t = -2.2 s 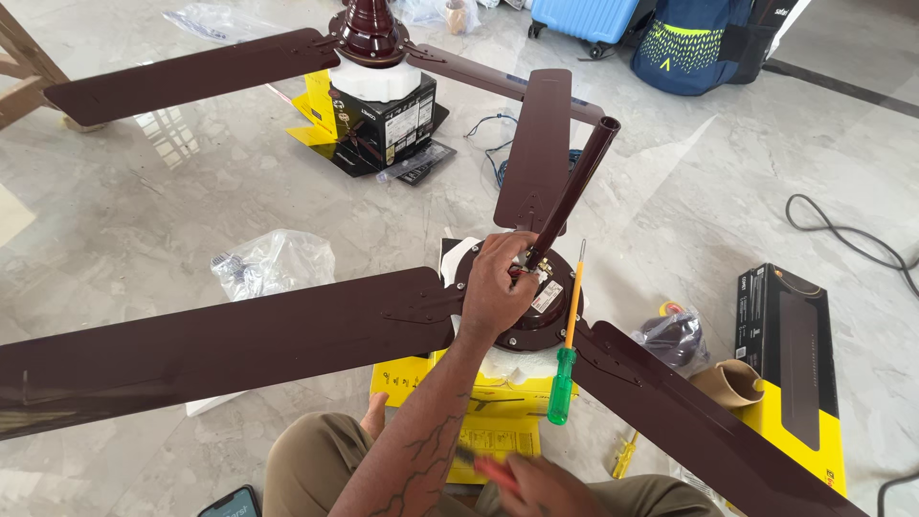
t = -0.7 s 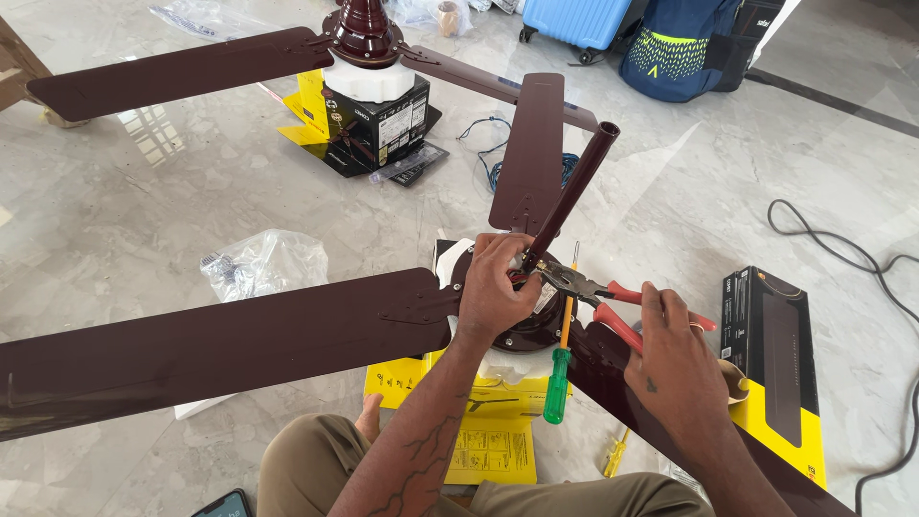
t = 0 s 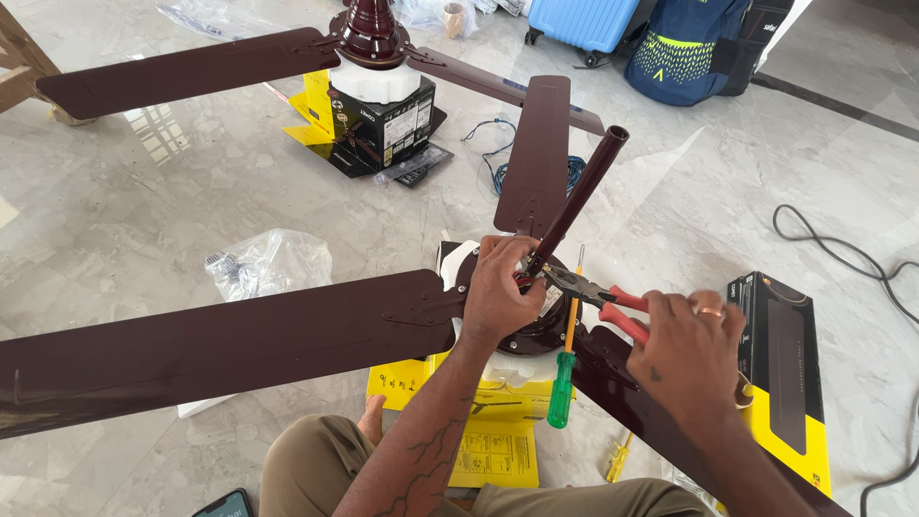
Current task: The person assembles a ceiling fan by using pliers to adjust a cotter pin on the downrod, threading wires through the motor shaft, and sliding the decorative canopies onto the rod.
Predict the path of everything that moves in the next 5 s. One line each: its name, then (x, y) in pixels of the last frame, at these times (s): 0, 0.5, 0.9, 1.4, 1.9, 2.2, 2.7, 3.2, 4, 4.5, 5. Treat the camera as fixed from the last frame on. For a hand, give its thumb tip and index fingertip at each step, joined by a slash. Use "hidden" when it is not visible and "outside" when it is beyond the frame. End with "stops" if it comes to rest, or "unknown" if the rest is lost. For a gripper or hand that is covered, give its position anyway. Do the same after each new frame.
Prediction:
right hand: (647, 345)/(655, 302) (644, 319)/(649, 293) (650, 332)/(624, 319) (652, 348)/(642, 298) (641, 330)/(658, 281) (644, 328)/(659, 292) (639, 314)/(650, 287) (640, 319)/(657, 280) (647, 302)/(660, 283) (651, 308)/(648, 271) (661, 310)/(651, 273)

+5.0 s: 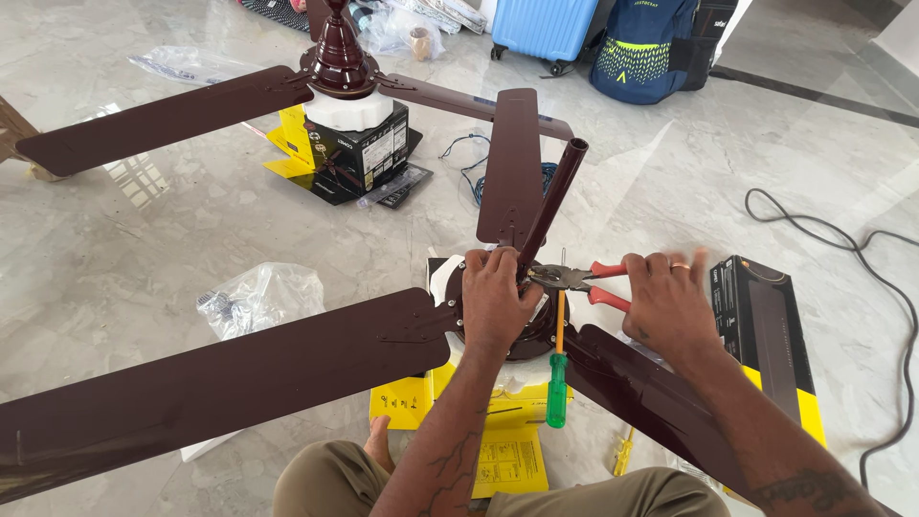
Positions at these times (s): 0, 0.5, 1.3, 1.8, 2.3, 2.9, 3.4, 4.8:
red-handled pliers: (593, 281) (593, 287) (687, 245) (636, 320) (570, 429) (558, 406) (560, 388) (599, 261)
right hand: (648, 299)/(634, 263) (635, 323)/(621, 281) (686, 287)/(697, 252) (671, 353)/(629, 307) (639, 434)/(590, 417) (633, 435)/(581, 387) (604, 437)/(590, 359) (664, 282)/(680, 214)

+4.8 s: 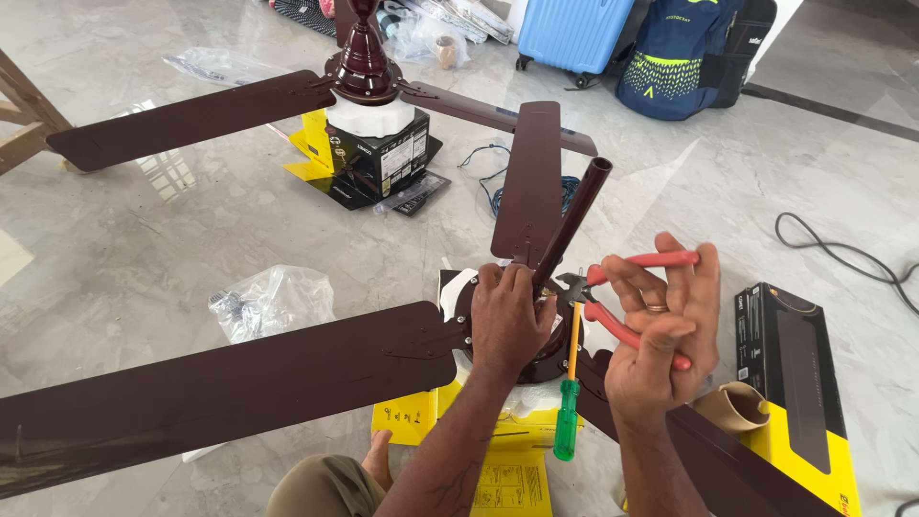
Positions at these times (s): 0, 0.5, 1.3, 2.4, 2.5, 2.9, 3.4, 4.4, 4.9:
red-handled pliers: (615, 293) (605, 303) (592, 293) (581, 324) (581, 322) (573, 321) (566, 309) (578, 258) (584, 281)
right hand: (685, 321)/(704, 247) (685, 348)/(708, 265) (654, 292)/(663, 233) (614, 343)/(647, 297) (620, 343)/(661, 299) (579, 335)/(613, 303) (565, 329)/(588, 277) (614, 208)/(606, 185) (610, 276)/(617, 211)

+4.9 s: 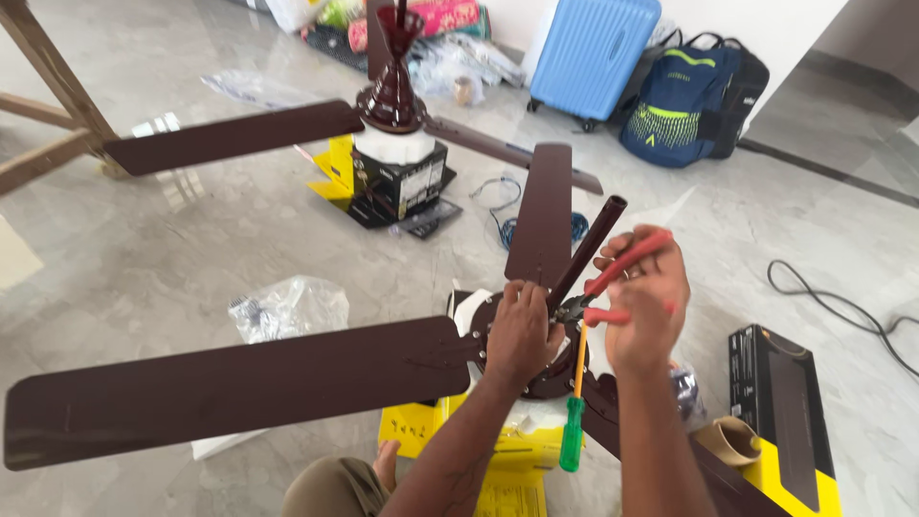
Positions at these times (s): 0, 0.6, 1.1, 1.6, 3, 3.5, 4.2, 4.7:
red-handled pliers: (600, 294) (604, 301) (604, 281) (711, 354) outside (521, 483) (498, 486) (502, 481)
left hand: (557, 325)/(544, 301) (558, 328)/(545, 301) (560, 324)/(546, 303) (558, 330)/(556, 292) (578, 325)/(565, 299) (575, 325)/(564, 299) (565, 328)/(563, 294) (532, 292)/(544, 301)
right hand: (624, 290)/(631, 236) (626, 299)/(635, 256) (631, 254)/(636, 208) (851, 324)/(800, 302) (579, 509)/(587, 512) (559, 474)/(568, 468) (520, 472)/(547, 465) outside

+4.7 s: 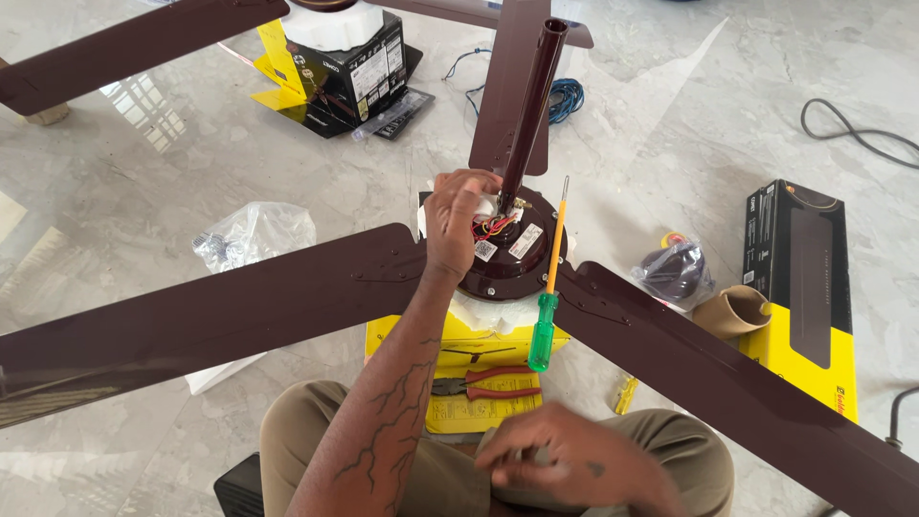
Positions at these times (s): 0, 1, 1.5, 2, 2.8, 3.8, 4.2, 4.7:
left hand: (473, 183)/(495, 191) (499, 187)/(506, 171) (488, 193)/(497, 175) (501, 198)/(505, 177) (499, 201)/(505, 178) (499, 202)/(504, 183) stops
right hand: (501, 469)/(490, 461) (487, 262)/(486, 252) (516, 237)/(518, 225) (537, 208)/(533, 197) (529, 206)/(526, 201) stops

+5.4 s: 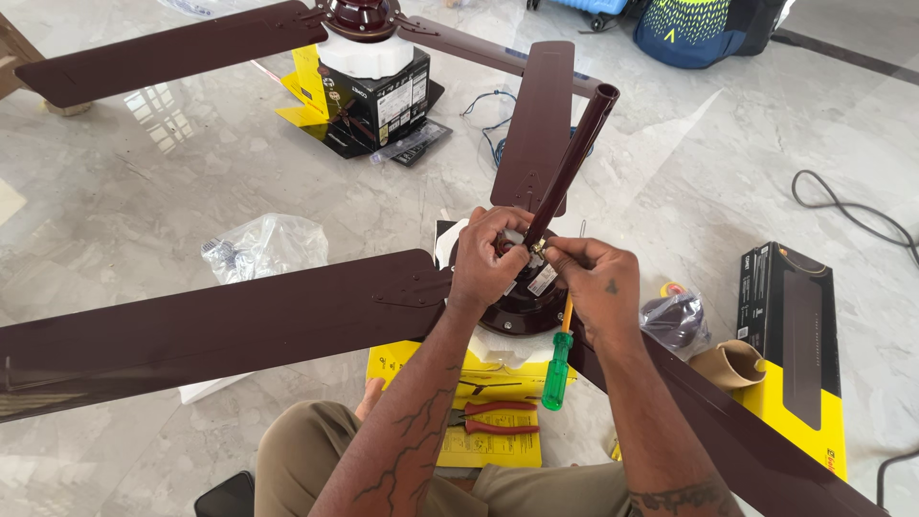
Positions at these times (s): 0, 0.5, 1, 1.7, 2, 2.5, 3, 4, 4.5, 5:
left hand: (517, 251)/(526, 238) (519, 252)/(529, 232) (514, 252)/(525, 237) (511, 250)/(527, 231) (509, 249)/(526, 232) (505, 242)/(519, 237) (490, 207)/(513, 213) (533, 226)/(538, 228) (536, 227)/(540, 215) (545, 235)/(536, 226)
right hand: (549, 254)/(548, 244) (551, 252)/(548, 246) (552, 257)/(550, 247) (528, 266)/(550, 261) (529, 261)/(551, 262) (544, 247)/(550, 255) (556, 241)/(547, 250) (545, 247)/(548, 251) (549, 245)/(548, 247) (554, 274)/(554, 252)

